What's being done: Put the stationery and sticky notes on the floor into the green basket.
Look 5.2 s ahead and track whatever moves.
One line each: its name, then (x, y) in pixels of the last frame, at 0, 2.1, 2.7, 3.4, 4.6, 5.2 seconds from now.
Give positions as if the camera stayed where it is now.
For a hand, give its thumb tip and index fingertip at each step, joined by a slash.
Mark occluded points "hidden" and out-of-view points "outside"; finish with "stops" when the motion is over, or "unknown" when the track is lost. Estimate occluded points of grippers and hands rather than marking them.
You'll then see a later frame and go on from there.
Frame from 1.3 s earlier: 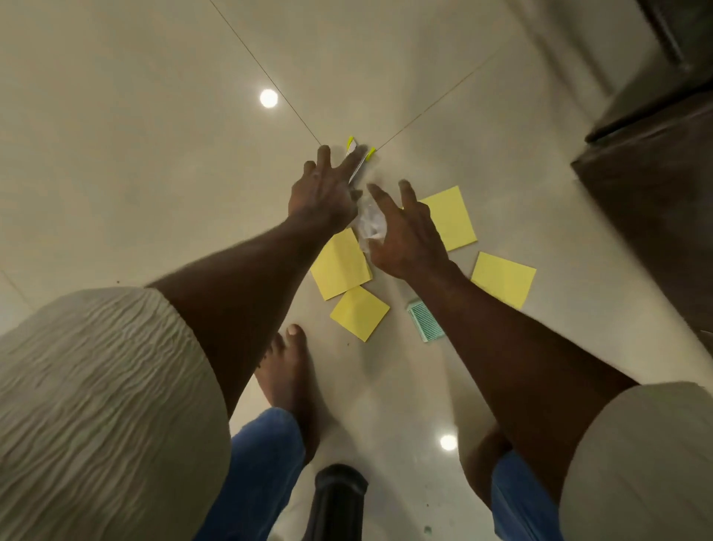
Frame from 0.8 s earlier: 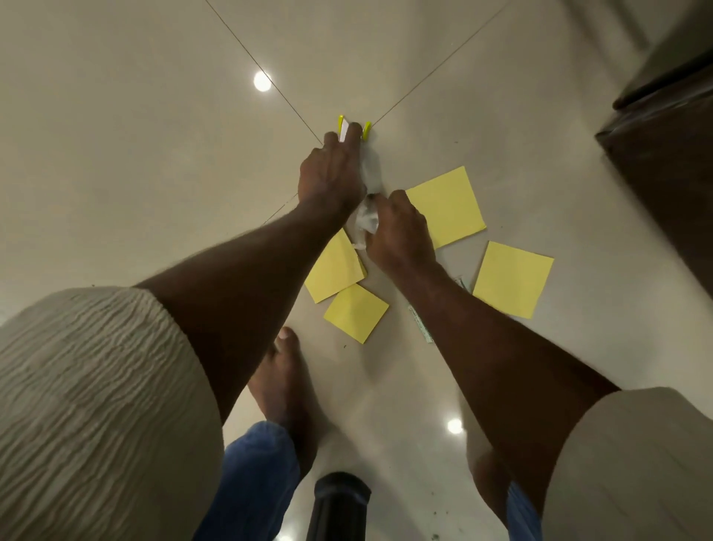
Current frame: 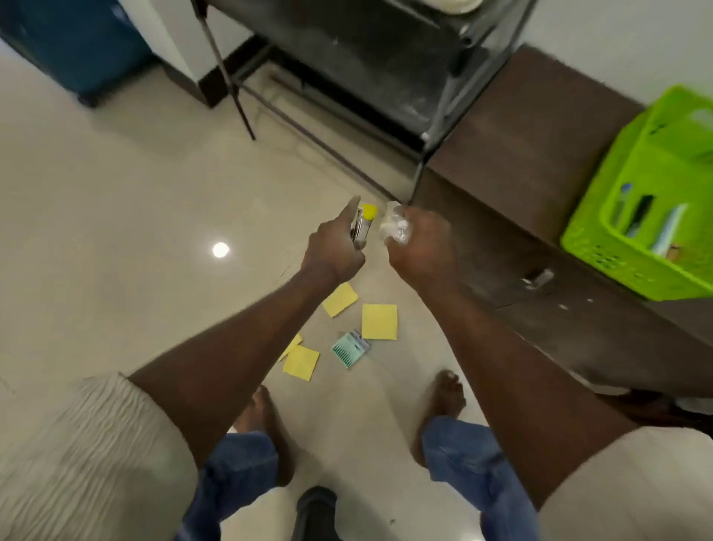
small clear plastic bag: (394, 225) outside stops
yellow sticky note pad: (380, 321) (380, 321) (380, 321) (380, 321) (379, 315) (389, 297)
left hand: (359, 243)/(357, 197) (588, 224)/(591, 107) (350, 333)/(314, 242) (350, 328)/(339, 286) (346, 314)/(337, 295) (362, 312)/(348, 298)
right hand: (392, 237)/(395, 212) (637, 157)/outside (367, 295)/(400, 238) (365, 331)/(382, 298) (358, 322)/(384, 304) (371, 311)/(394, 289)

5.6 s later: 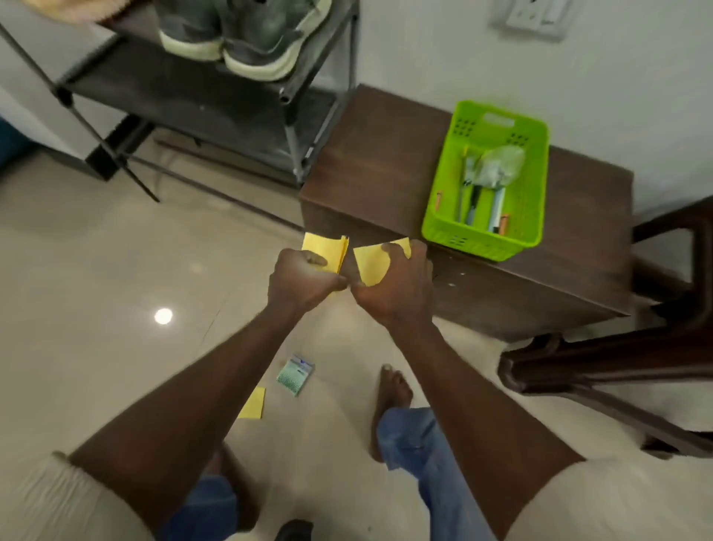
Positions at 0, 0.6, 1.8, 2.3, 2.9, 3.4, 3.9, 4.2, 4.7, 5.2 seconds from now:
yellow sticky note pad: (324, 253) (489, 164) hidden hidden hidden hidden hidden hidden hidden hidden
yellow sticky note pad: (380, 261) (540, 168) (485, 226) hidden hidden hidden hidden hidden hidden (459, 218)
yellow sticky note pad: (221, 382) (221, 382) (221, 382) (221, 382) (221, 382) (221, 382) (226, 376) (227, 381) (223, 380) (248, 294)
small yellow sticky note pad: (252, 403) (252, 403) (252, 403) (252, 403) (252, 403) (252, 403) (245, 401) (247, 401) (258, 382) (286, 304)
left hand: (349, 280)/(328, 266) (509, 181)/(488, 178) (483, 202)/(476, 181) (412, 225)/(378, 132) (219, 368)/(170, 299) (230, 416)/(219, 364) (243, 390)/(232, 360) (241, 399)/(222, 368) (243, 386)/(213, 370) (274, 325)/(239, 271)
right hand: (349, 276)/(386, 245) (521, 171)/(555, 160) (488, 189)/(503, 176) (386, 201)/(441, 127) (203, 353)/(226, 287) (230, 414)/(231, 367) (251, 415)/(245, 387) (254, 413)/(252, 392) (266, 375)/(265, 365) (299, 305)/(294, 289)

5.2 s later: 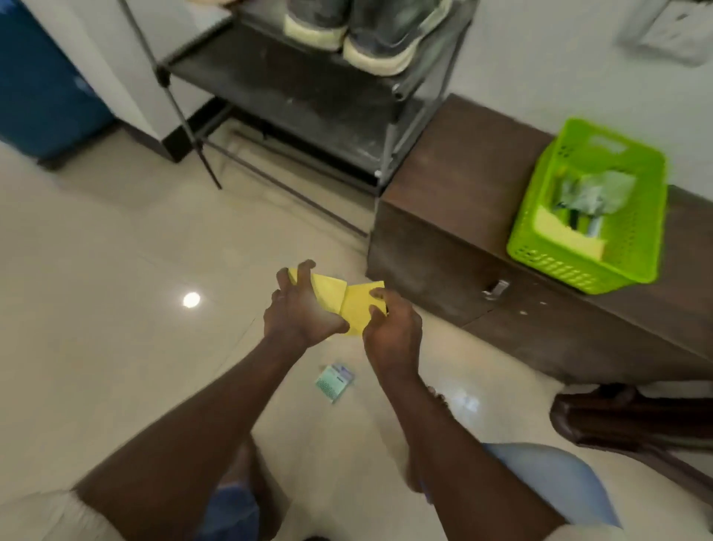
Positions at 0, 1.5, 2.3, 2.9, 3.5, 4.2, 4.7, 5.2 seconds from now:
yellow sticky note pad: (323, 291) hidden hidden (553, 223) stops
small yellow sticky note pad: (363, 307) (632, 215) (597, 225) stops
green striped stationery packet: (334, 382) (334, 382) (334, 382) (334, 382) (334, 382) (334, 382) (331, 379) (340, 362)
left hand: (346, 328)/(315, 266) (601, 234)/(575, 202) (597, 213)/(589, 136) (374, 295)/(334, 192) (317, 375)/(288, 317) (341, 394)/(315, 362) (338, 380)/(315, 369) (342, 372)/(330, 355)
right hand: (376, 310)/(373, 292) (635, 230)/(649, 206) (593, 191)/(661, 157) (355, 289)/(410, 205) (310, 364)/(330, 313) (327, 391)/(335, 347) (329, 381)/(342, 353) (346, 356)/(353, 345)

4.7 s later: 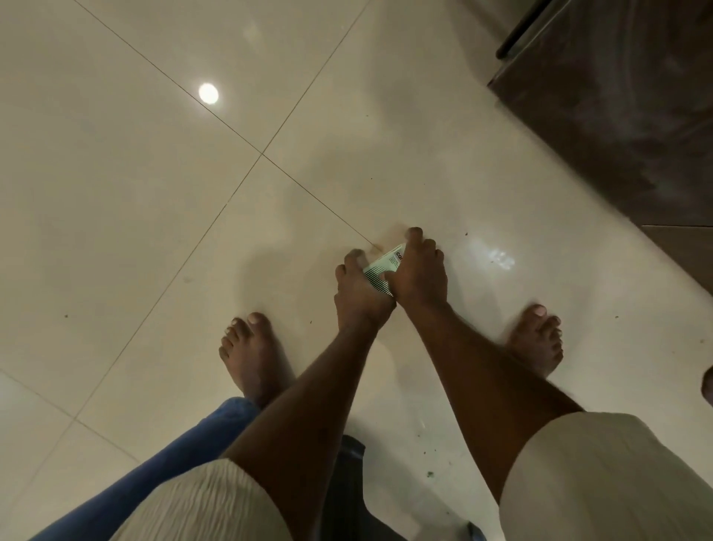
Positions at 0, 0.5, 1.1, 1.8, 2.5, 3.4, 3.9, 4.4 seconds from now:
green striped stationery packet: (385, 270) (412, 259) hidden hidden hidden hidden hidden hidden
left hand: (398, 278)/(362, 251) (416, 284)/(397, 247) unknown
right hand: (382, 274)/(410, 233) (425, 253)/(439, 233) unknown

